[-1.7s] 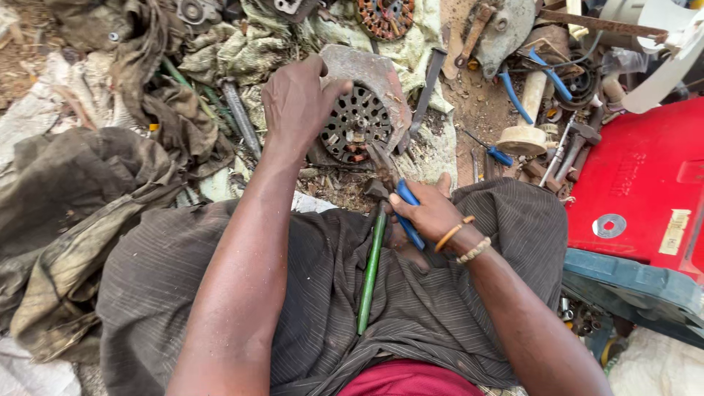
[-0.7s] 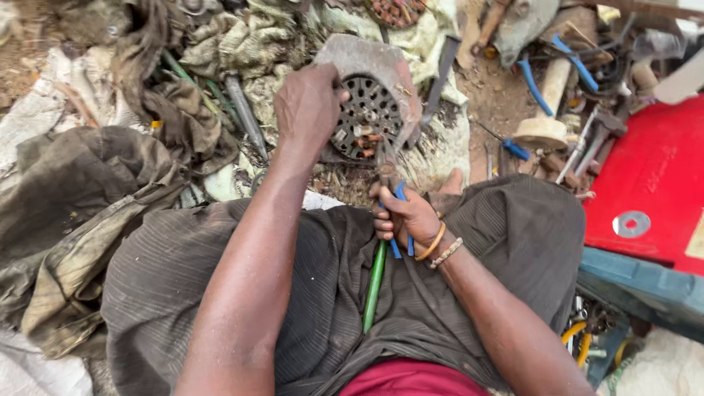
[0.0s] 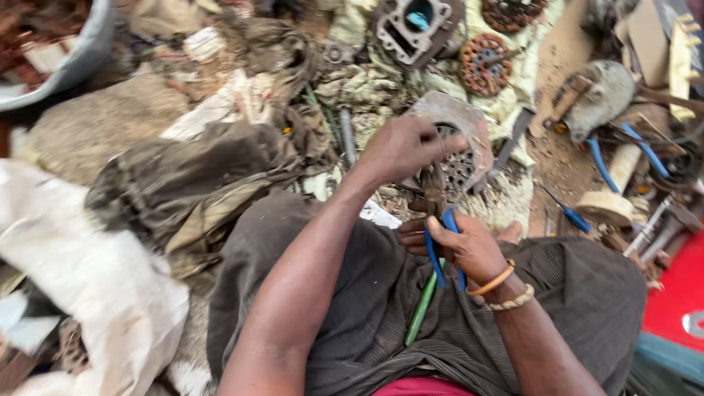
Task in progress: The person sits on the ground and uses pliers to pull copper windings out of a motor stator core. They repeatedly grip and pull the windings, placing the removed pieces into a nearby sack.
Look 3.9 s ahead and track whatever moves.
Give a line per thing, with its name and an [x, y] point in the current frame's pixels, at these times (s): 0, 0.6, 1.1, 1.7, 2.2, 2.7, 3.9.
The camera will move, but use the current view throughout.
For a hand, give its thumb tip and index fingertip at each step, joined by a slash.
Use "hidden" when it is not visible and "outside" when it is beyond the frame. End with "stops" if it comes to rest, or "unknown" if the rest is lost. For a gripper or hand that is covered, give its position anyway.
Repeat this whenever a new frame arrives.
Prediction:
blue-handled pliers: [439, 222] [457, 255] [450, 243] [445, 229] [458, 234] [445, 229] [484, 271]
left hand: [455, 135]/[416, 150] [188, 61]/[163, 62] [432, 150]/[430, 132] [427, 145]/[423, 135] [473, 159]/[455, 167] [434, 141]/[422, 138] [254, 77]/[256, 70]
right hand: [433, 220]/[416, 217] [453, 250]/[437, 239] [442, 244]/[438, 245] [434, 239]/[433, 230] [452, 231]/[440, 228] [434, 229]/[432, 228] [485, 262]/[466, 247]

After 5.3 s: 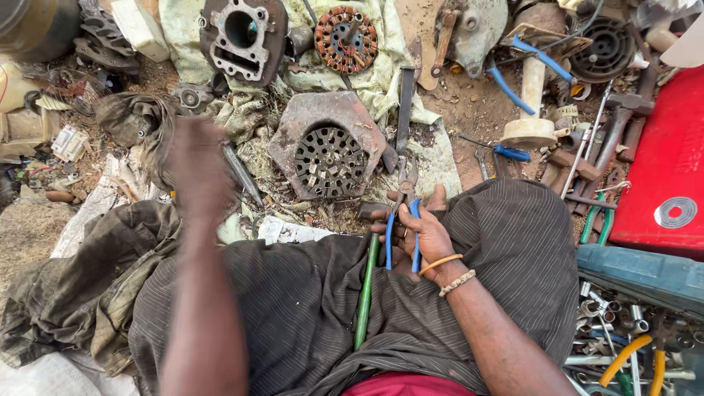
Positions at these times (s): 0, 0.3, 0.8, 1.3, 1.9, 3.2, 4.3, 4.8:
blue-handled pliers: [405, 212] [391, 208] [349, 253] stops
stripped grey stator core: [329, 162] [329, 162] [329, 162] [320, 144] [134, 264] hidden hidden hidden
copper-wound stator with shaft: [345, 40] [345, 40] [345, 40] [345, 40] [345, 40] [345, 40] [345, 40] [321, 79]
white woven sack: [55, 377] [55, 377] [55, 377] outside outside outside outside outside
left hand: [204, 145]/[215, 135] [75, 247]/[72, 231] [270, 351]/[255, 329] outside outside outside [203, 346]/[234, 334] [203, 322]/[233, 321]
right hand: [403, 204]/[388, 194] [394, 202]/[387, 200] [300, 215]/[316, 147] [298, 197]/[310, 129] [93, 386]/[19, 288] outside [367, 139]/[387, 100] [320, 75]/[320, 61]

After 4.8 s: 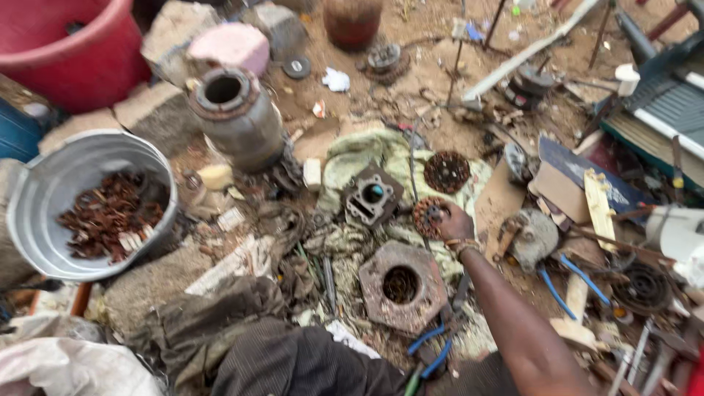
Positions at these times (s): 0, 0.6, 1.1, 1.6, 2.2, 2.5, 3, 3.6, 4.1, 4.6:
blue-handled pliers: [438, 343] [438, 343] [438, 343] [438, 343] [438, 343] [438, 343] [438, 343] [483, 336] [468, 320] [468, 320]
copper-wound stator with shaft: [431, 217] [415, 254] [404, 296] stops
left hand: [269, 368]/[287, 384] [262, 388]/outside outside [189, 389]/[189, 358] [192, 369]/[188, 358] [203, 363]/[192, 355] [408, 385]/[403, 375] [378, 325]/[385, 320] [378, 351]/[379, 336] [406, 333]/[390, 288]
right hand: [437, 212]/[438, 205] [419, 260]/[418, 251] [441, 343]/[444, 331] [460, 391]/[460, 371] [434, 377]/[435, 360] [442, 371]/[445, 358] [453, 354]/[466, 346] [499, 349]/[502, 337] [537, 341]/[538, 334] [511, 316]/[503, 308]

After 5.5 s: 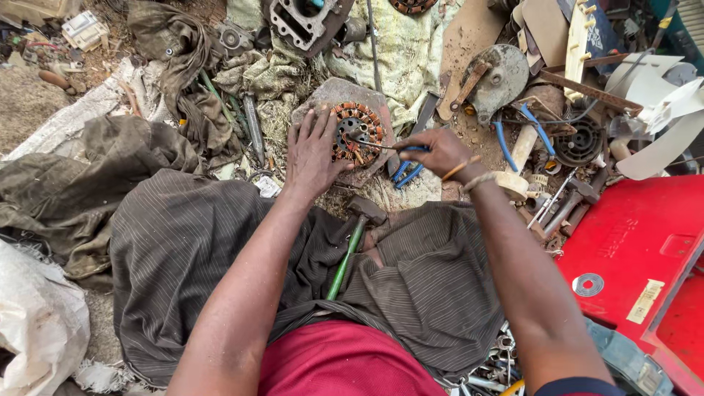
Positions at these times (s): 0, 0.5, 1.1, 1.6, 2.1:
blue-handled screwdriver: [396, 147] [388, 142] [377, 152] [376, 150] [375, 143]
right hand: [399, 158]/[394, 149] [401, 147]/[395, 140] [380, 164]/[383, 156] [380, 145]/[396, 153] [369, 146]/[378, 143]

